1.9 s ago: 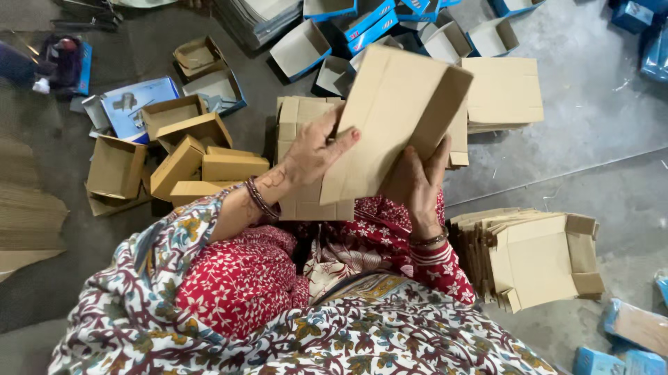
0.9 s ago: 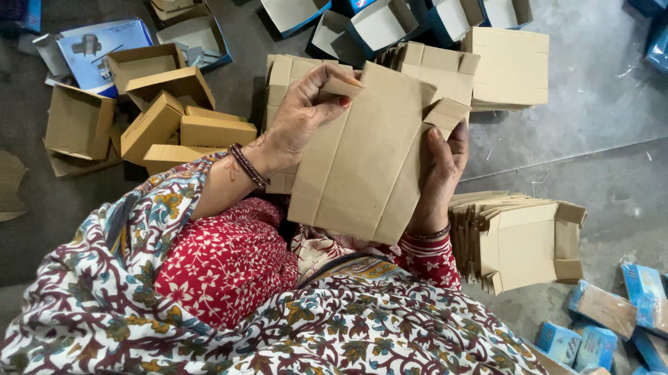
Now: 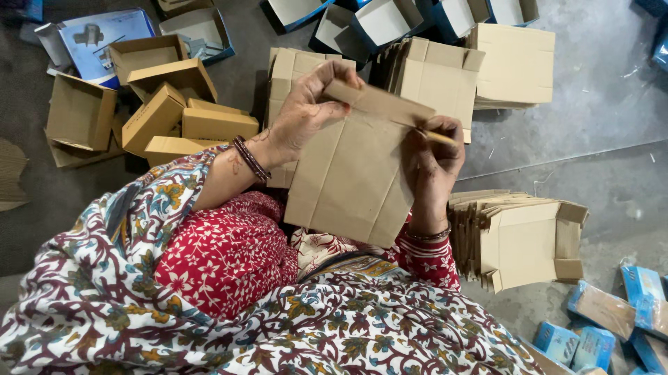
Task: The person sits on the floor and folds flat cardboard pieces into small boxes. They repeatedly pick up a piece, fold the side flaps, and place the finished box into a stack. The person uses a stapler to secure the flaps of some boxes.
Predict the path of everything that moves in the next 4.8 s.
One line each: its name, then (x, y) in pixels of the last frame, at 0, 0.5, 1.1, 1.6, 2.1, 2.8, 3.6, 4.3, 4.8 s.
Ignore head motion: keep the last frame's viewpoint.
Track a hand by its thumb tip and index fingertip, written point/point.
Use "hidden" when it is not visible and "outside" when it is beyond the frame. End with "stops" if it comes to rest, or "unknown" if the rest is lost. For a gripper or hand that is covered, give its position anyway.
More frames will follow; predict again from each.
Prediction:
brown cardboard box blanks: (360, 167) (333, 187) (416, 99) (376, 157) (380, 167) (373, 180) (356, 191) (351, 196) (514, 231)
left hand: (353, 106)/(355, 87) (335, 118)/(344, 111) (354, 179)/(359, 121) (341, 128)/(347, 123) (353, 131)/(359, 125) (356, 120)/(361, 102) (335, 123)/(344, 115) (336, 134)/(361, 118) (302, 130)/(315, 88)
right hand: (425, 139)/(433, 126) (396, 164)/(392, 151) (411, 161)/(431, 149) (461, 166)/(460, 133) (449, 165)/(462, 135) (447, 155)/(450, 144) (425, 164)/(428, 139) (394, 190)/(411, 144) (523, 275)/(589, 259)

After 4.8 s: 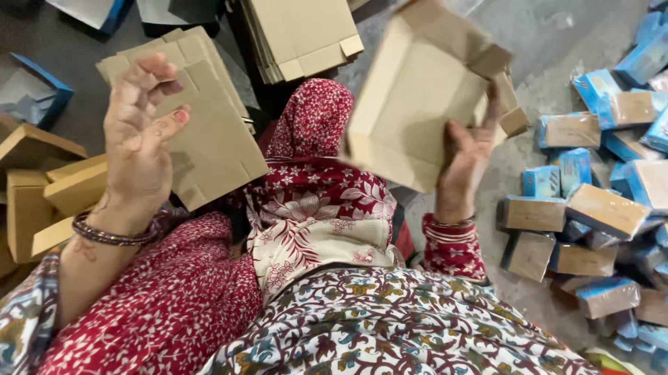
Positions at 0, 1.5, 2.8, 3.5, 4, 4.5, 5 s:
brown cardboard box blanks: (428, 99) (435, 82) (459, 118) (461, 117) stops
left hand: (185, 118)/(167, 73) (189, 125)/(189, 96) (399, 123)/(412, 100) (403, 124)/(420, 81) (410, 101)/(408, 78) unknown
right hand: (451, 132)/(495, 87) (439, 130)/(454, 114) (467, 139)/(493, 117) (434, 114)/(458, 81) (434, 114)/(454, 81) (399, 110)/(399, 82) (324, 98)/(320, 80)

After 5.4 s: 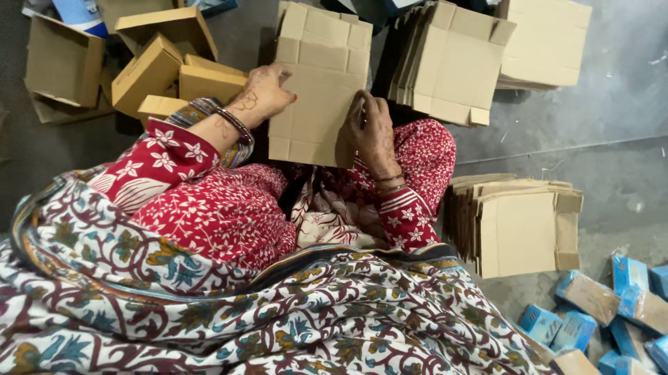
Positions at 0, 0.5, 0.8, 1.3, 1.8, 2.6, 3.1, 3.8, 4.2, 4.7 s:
brown cardboard box blanks: (315, 106) (324, 98) (345, 83) (410, 36) (408, 51) (365, 108) (376, 87) (385, 89) (365, 101) (364, 116)
left hand: (297, 93)/(289, 68) (299, 87)/(291, 60) (314, 50)/(302, 13) (353, 58)/outside (359, 54)/outside (351, 40)/(355, 25) (340, 25)/outside (358, 36)/(358, 27) (357, 40)/(356, 6) (357, 37)/(365, 25)
right hand: (349, 110)/(361, 80) (364, 108)/(377, 82) (384, 91)/(393, 70) (409, 78)/(456, 46) (408, 92)/(458, 54) (441, 76)/(448, 70) (450, 74)/(453, 52) (461, 97)/(466, 63) (446, 84)/(455, 77) (431, 91)/(439, 72)

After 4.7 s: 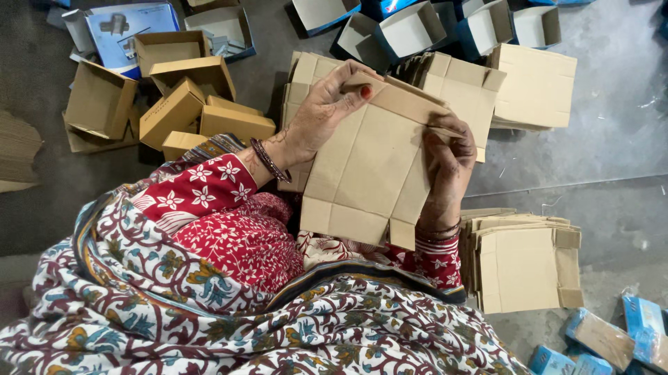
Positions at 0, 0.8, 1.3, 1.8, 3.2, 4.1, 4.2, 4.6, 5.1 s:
brown cardboard box blanks: (374, 161) (365, 174) (365, 181) (538, 283) (532, 268) stops
brown cardboard box blanks: (297, 127) (297, 127) (297, 127) (297, 127) (330, 135) (439, 97) (444, 90) (441, 85) (403, 133)
left hand: (367, 97)/(375, 87) (363, 120)/(371, 122) (343, 125)/(360, 94) (339, 136)/(355, 116) (304, 129)/(294, 97) (378, 122)/(399, 60) (374, 113)/(387, 52) (376, 113)/(389, 50) (384, 89)/(379, 80)
right hand: (434, 139)/(441, 123) (416, 149)/(406, 134) (399, 178)/(428, 136) (565, 311)/(608, 310) (368, 151)/(379, 127) (434, 110)/(470, 89) (424, 134)/(471, 108) (429, 127)/(477, 96) (456, 143)/(491, 105)

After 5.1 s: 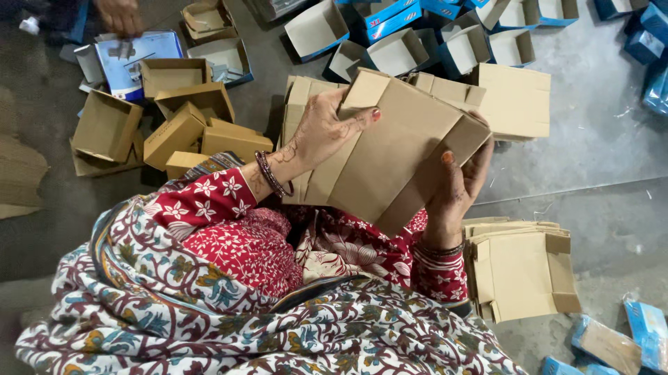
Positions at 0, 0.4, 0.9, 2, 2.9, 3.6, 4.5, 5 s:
brown cardboard box blanks: (395, 151) (370, 166) (365, 192) (400, 144) (374, 186) (367, 177) (374, 168) (371, 187)
left hand: (375, 111)/(370, 104) (372, 113)/(368, 87) (345, 133)/(348, 135) (361, 102)/(365, 83) (362, 125)/(377, 88) (361, 110)/(367, 84) (362, 95)/(369, 84) (354, 109)/(364, 99)
right hand: (445, 159)/(474, 123) (433, 163)/(432, 165) (437, 160)/(442, 151) (451, 149)/(470, 114) (439, 147)/(449, 119) (431, 146)/(440, 136) (423, 151)/(433, 126) (426, 145)/(430, 129)

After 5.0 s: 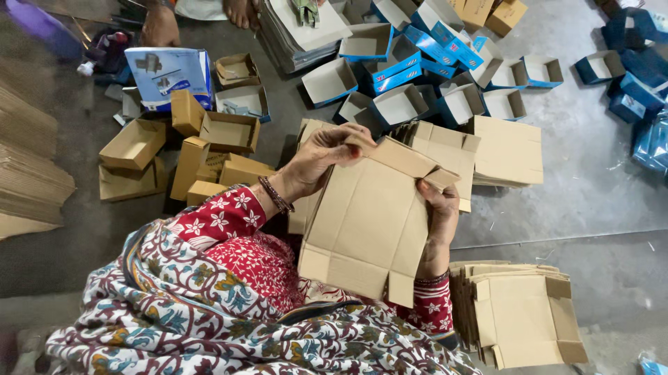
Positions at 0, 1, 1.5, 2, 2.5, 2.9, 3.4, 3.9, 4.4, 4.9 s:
brown cardboard box blanks: (371, 219) (361, 219) (366, 213) (370, 217) (367, 217) (372, 208) (542, 333) (522, 325) (528, 324) (528, 324)
left hand: (358, 151)/(367, 143) (357, 164)/(364, 149) (353, 157)/(368, 154) (352, 167)/(382, 158) (351, 176)/(378, 177) (353, 171)/(383, 136) (340, 187)/(361, 167) (341, 187)/(360, 171) (311, 184)/(310, 159) (314, 191)/(304, 168)
right hand: (424, 186)/(428, 172) (423, 197)/(437, 184) (418, 185)/(422, 178) (419, 190)/(416, 182) (418, 205)/(406, 184) (417, 200)/(441, 174) (569, 369)/outside (550, 347)/outside (435, 237)/(453, 215) (363, 208)/(372, 184)

